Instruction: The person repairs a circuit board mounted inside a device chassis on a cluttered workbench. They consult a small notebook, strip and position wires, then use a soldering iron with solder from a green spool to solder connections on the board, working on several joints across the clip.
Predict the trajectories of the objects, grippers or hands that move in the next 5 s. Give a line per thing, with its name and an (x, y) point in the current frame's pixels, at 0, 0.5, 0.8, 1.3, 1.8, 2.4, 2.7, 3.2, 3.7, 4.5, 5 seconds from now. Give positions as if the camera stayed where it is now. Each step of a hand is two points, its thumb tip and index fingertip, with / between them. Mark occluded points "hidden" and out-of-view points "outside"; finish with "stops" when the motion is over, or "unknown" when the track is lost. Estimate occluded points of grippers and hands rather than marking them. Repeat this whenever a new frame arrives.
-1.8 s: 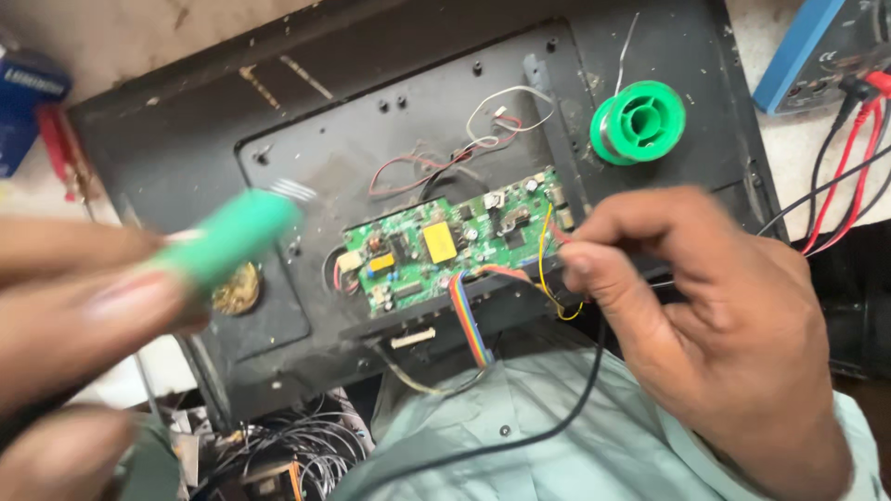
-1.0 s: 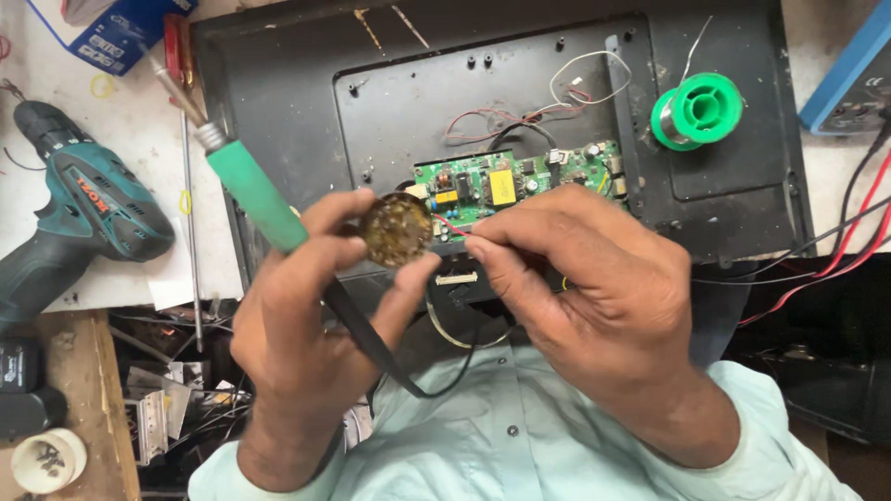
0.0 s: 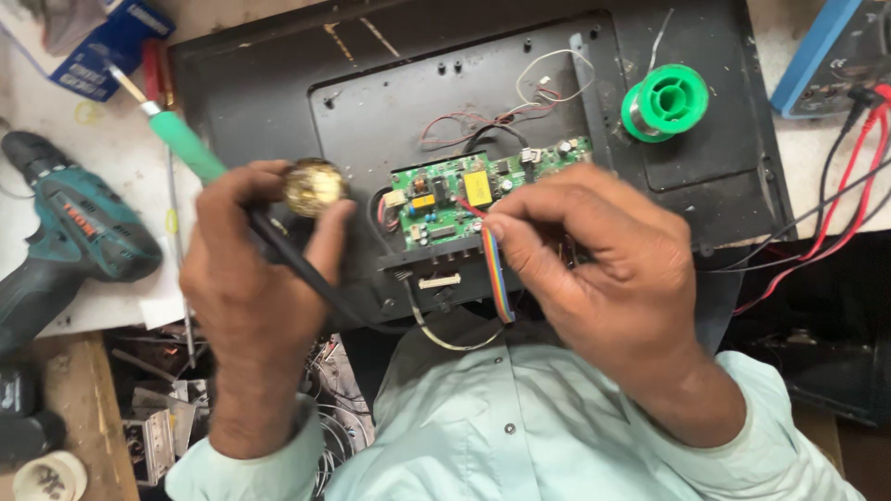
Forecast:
green-handled soldering iron: (188, 146) (244, 84) (286, 38) (460, 46) (503, 90) (512, 89) (514, 90) (516, 85) (521, 89) (524, 82) (473, 98)
thin red wire: (473, 210) (527, 170) (520, 163) (517, 154) (518, 157) (519, 160) (518, 161) hidden hidden hidden (516, 161)
left hand: (347, 209)/(269, 184) (246, 189)/(200, 145) (337, 71)/(312, 21) (449, 21)/outside (480, 76)/(473, 73) (499, 82)/(488, 75) (488, 91)/(495, 68) (494, 86)/(501, 61) (495, 96)/(506, 68) (507, 90)/(521, 60) (436, 110)/(444, 73)
right hand: (498, 216)/(505, 207) (537, 187)/(552, 182) (534, 176)/(547, 169) (530, 172)/(542, 166) (529, 178)/(540, 168) (528, 181)/(538, 167) (526, 182)/(539, 168) (528, 184)/(541, 171) (530, 187)/(540, 176) stops

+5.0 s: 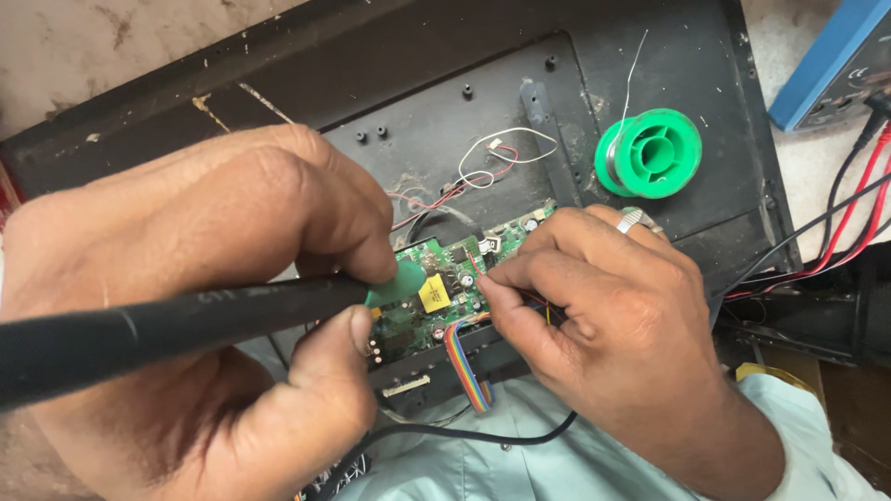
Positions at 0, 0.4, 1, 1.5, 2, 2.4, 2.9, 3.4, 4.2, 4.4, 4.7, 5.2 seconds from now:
green-handled soldering iron: (394, 284) (396, 301) (442, 252) (458, 248) (477, 172) (367, 250) (337, 273) (412, 266) (388, 271) (384, 276) (366, 276) (361, 281)
green solder spool: (649, 154) (649, 154) (649, 154) (649, 154) (649, 154) (649, 154) (632, 288) (567, 314) (560, 314) (565, 324) (562, 343) (562, 308)
thin red wire: (475, 264) (478, 268) (482, 267) (485, 269) (486, 271) (683, 200) (602, 251) (536, 293) (550, 361) (562, 350) (571, 343) (582, 326)
left hand: (343, 309)/(342, 266) (352, 317)/(347, 269) (390, 267)/(404, 234) (419, 257)/(431, 224) (459, 205)/(461, 181) (301, 265)/(331, 214) (259, 290)/(287, 229) (348, 259)/(370, 223) (312, 288)/(348, 223) (296, 289)/(340, 222) (283, 284)/(318, 222) (275, 281)/(309, 225)
right hand: (491, 290)/(505, 287) (494, 290)/(507, 286) (494, 291)/(510, 285) (496, 292)/(512, 288) (498, 299)/(511, 287) (705, 213)/(711, 210) (679, 284)/(664, 274) (577, 305)/(565, 297) (594, 362)/(583, 354) (606, 344)/(587, 341) (620, 335)/(600, 344) (588, 371)/(569, 309)

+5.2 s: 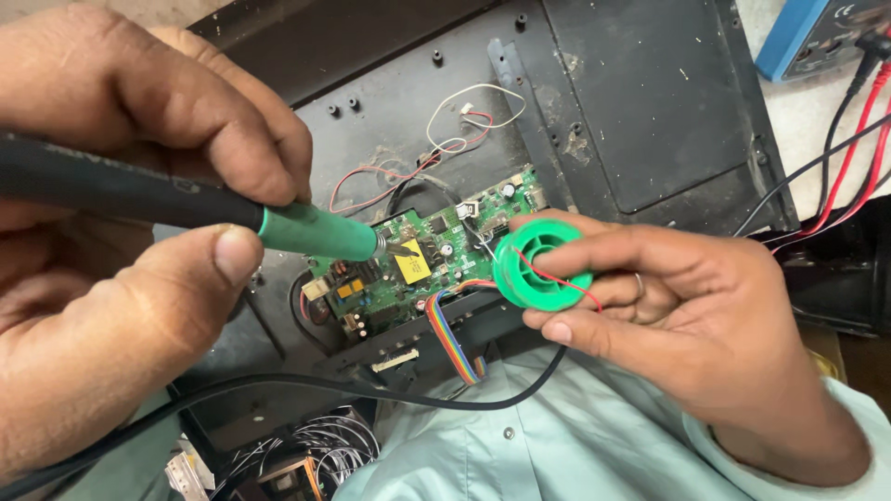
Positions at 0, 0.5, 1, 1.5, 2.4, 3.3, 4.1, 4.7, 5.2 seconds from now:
green-handled soldering iron: (317, 232) (310, 238) (312, 242) (363, 202) (405, 180) (425, 168) (429, 166) stops
green solder spool: (540, 266) (543, 285) (561, 274) (546, 271) (536, 273) stops
thin red wire: (560, 281) (542, 328) (680, 283) (656, 280) (647, 281) stops
left hand: (230, 234)/(255, 173) (219, 239)/(241, 177) (225, 242)/(249, 174) (289, 199)/(307, 159) (353, 170)/(366, 155) (390, 150)/(415, 108) (387, 156)/(420, 104) (390, 157)/(423, 112) (400, 152)/(434, 109)
right hand: (567, 326)/(546, 265) (571, 341)/(556, 299) (600, 299)/(589, 267) (572, 289)/(567, 250) (563, 293)/(553, 251) stops

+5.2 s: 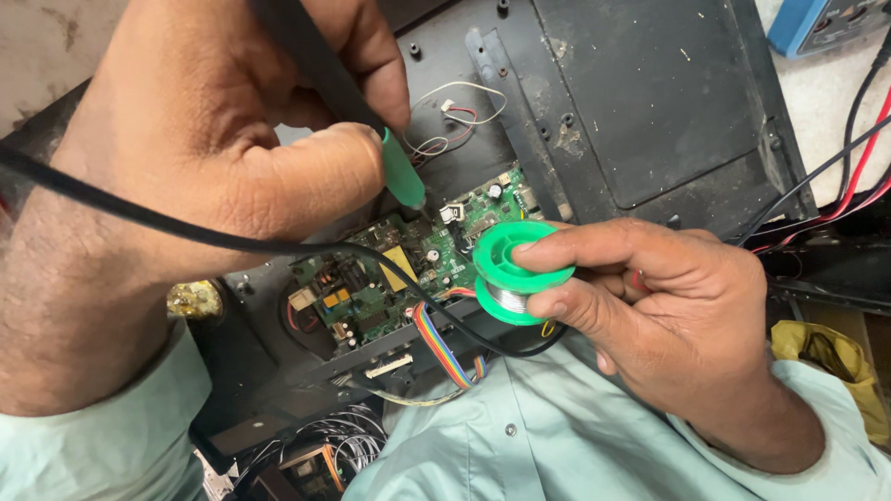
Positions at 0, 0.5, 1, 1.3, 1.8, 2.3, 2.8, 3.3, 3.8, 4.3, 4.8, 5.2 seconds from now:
green solder spool: (522, 271) (521, 269) (514, 269) (510, 265) (510, 265) (510, 264) (509, 261) (509, 260) (518, 265) (660, 108) (636, 123) (636, 123)
thin red wire: (640, 278) (638, 274) (627, 275) (620, 275) (621, 276) (621, 276) (622, 277) (620, 275) (628, 276) (750, 171) (707, 246) (628, 243)
left hand: (363, 160)/(400, 111) (354, 160)/(391, 113) (338, 161)/(374, 115) (344, 156)/(376, 112) (344, 157)/(375, 122) (348, 160)/(382, 118) (345, 161)/(385, 114) (342, 162)/(380, 94) (348, 170)/(386, 123) (351, 184)/(388, 140) (340, 184)/(373, 144) (328, 187)/(367, 155)
right hand: (549, 296)/(539, 251) (550, 293)/(538, 249) (541, 294)/(528, 250) (534, 290)/(522, 246) (534, 288)/(522, 244) (533, 288)/(524, 247) (532, 286)/(525, 242) (530, 284)/(524, 244) (545, 289)/(541, 247) (645, 162)/(685, 105) (779, 230)/(794, 162) (665, 251)/(685, 216)

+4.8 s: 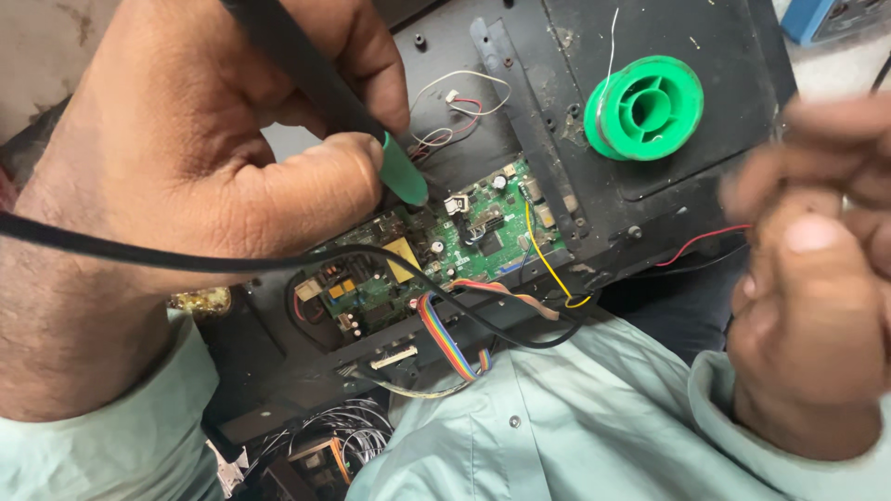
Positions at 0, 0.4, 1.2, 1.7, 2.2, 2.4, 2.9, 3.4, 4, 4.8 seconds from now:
green-handled soldering iron: (401, 171) (403, 170) (359, 178) (345, 181) (357, 179) (370, 175) (382, 174) (398, 173) (393, 173) (309, 212)
thin red wire: (713, 234) (632, 231) (469, 225) (446, 246) (452, 233) (447, 236) (450, 235) (450, 233) (449, 236) (454, 240)
left hand: (344, 170)/(377, 130) (332, 173)/(370, 142) (309, 175)/(352, 128) (268, 182)/(306, 147) (279, 171)/(320, 120) (302, 174)/(338, 136) (340, 164)/(365, 115) (347, 171)/(374, 126) (350, 164)/(377, 110) (220, 231)/(252, 187)
right hand: (786, 217)/(803, 149) (669, 238)/(689, 203) (498, 259)/(485, 221) (480, 266)/(480, 241) (473, 263)/(499, 254) (467, 268)/(495, 256) (469, 265)/(499, 256) (470, 268)/(499, 257) stops

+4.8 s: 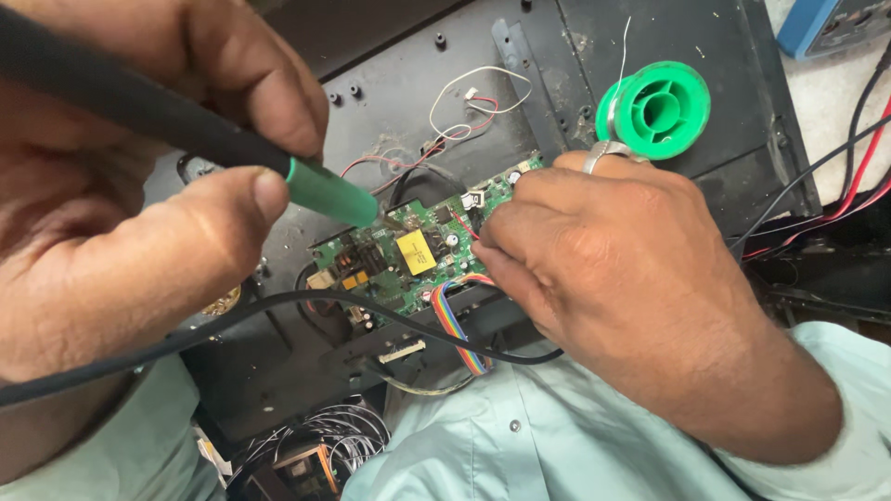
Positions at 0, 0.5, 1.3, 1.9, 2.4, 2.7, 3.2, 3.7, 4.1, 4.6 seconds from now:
green-handled soldering iron: (333, 193) (334, 216) (413, 176) (417, 174) (420, 176) (422, 176) (399, 172) (307, 250) (234, 365) (313, 330)
left hand: (245, 209)/(278, 166) (281, 205)/(314, 152) (358, 168)/(375, 133) (375, 163)/(386, 131) (384, 165)/(389, 136) (386, 165)/(391, 133) (352, 157)/(356, 123) (264, 270)/(257, 203) (198, 419)/(217, 381) (349, 405)/(314, 376)
right hand: (483, 264)/(516, 251) (486, 267)/(508, 251) (476, 264)/(511, 250) (478, 263)/(509, 250) (480, 268)/(506, 256) (481, 267)/(502, 254) (483, 270)/(501, 248) (484, 268)/(500, 248) (483, 262)/(498, 248) (480, 262)/(491, 243)

